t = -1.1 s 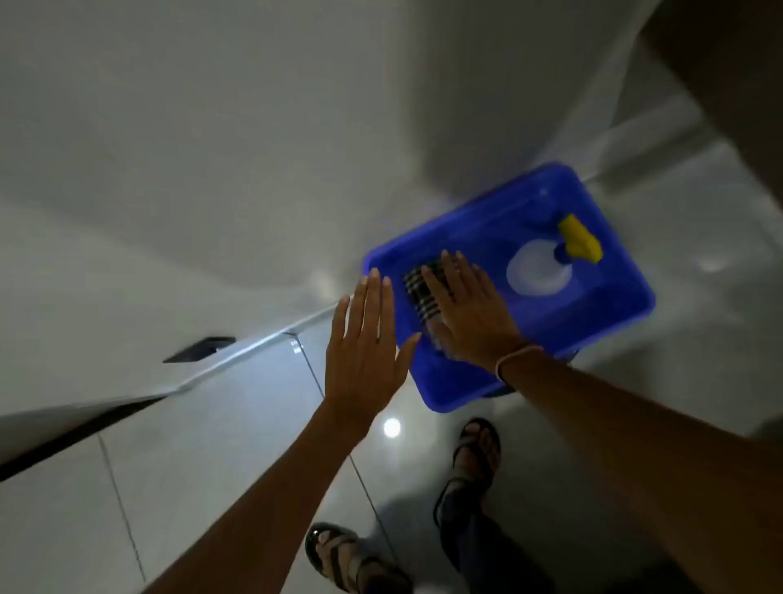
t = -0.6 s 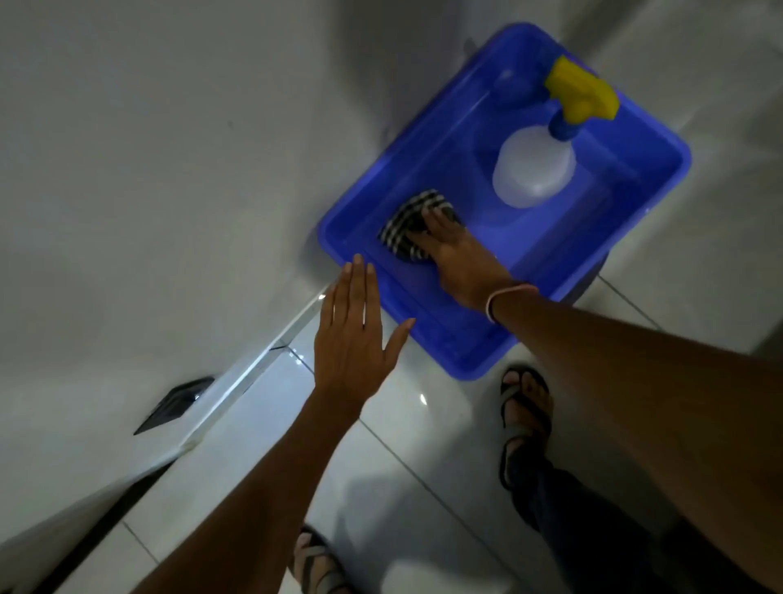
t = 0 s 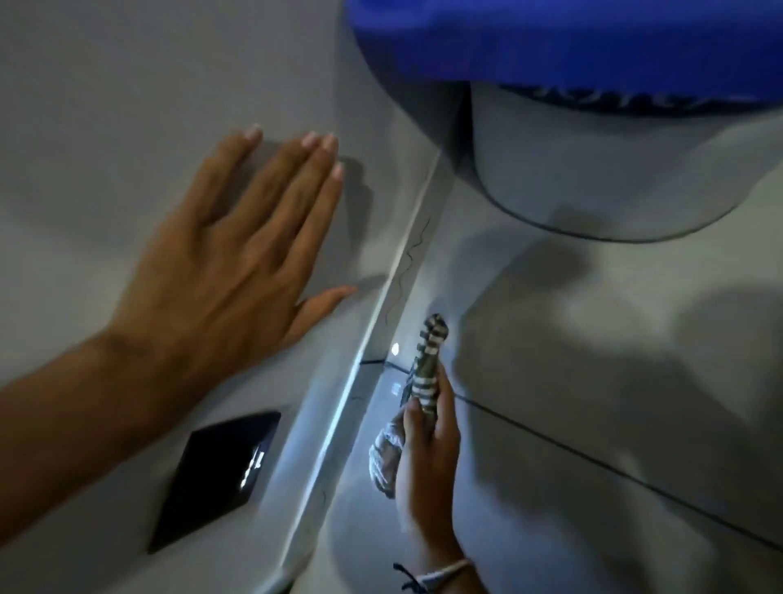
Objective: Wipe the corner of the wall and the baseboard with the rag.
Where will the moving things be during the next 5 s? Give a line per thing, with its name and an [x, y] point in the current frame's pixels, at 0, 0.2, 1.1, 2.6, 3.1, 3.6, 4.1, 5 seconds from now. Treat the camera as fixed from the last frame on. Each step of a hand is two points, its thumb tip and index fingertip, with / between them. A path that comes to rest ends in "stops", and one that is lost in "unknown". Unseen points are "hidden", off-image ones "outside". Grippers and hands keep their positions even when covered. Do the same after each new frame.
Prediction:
black and white checkered rag: [414, 398] [384, 356] [433, 208] [363, 379] [389, 334] [361, 418] [373, 377] [299, 563]
left hand: [350, 261]/[317, 144] [355, 258]/[357, 146] [351, 269]/[363, 175] [349, 265]/[365, 176] [344, 261]/[356, 175] [281, 427]/[230, 368] [265, 437]/[228, 382] [258, 437]/[221, 386]
right hand: [411, 402]/[421, 350] [376, 364]/[394, 325] [419, 186]/[429, 181] [323, 395]/[379, 329] [354, 333]/[399, 289] [317, 439]/[359, 376] [328, 390]/[379, 339] outside/[302, 502]

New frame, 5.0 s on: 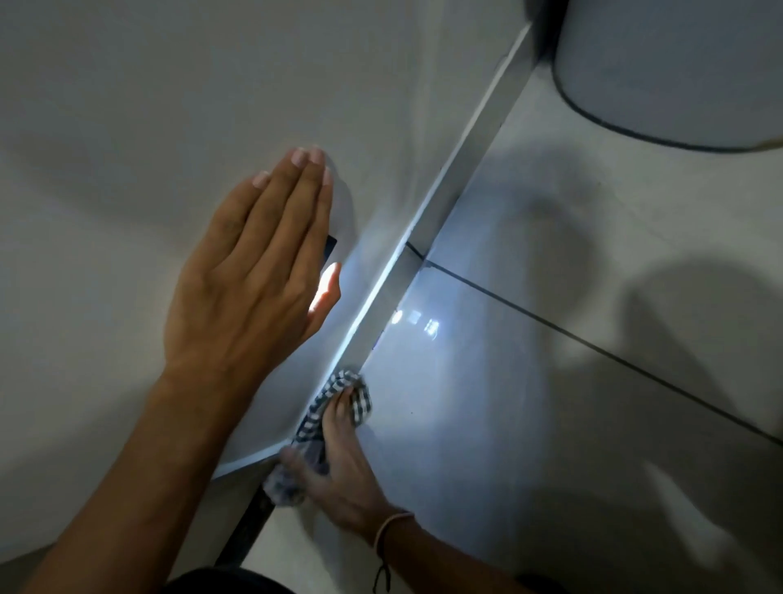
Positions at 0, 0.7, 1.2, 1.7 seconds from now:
black and white checkered rag: [321, 423] [359, 373] [346, 381] [444, 239]
left hand: [322, 240]/[302, 157] [342, 255]/[302, 163] [318, 237]/[300, 165] [387, 186]/[359, 174]
right hand: [269, 453]/[328, 373] [312, 384]/[353, 331] [305, 400]/[350, 342] [464, 230]/[428, 204]

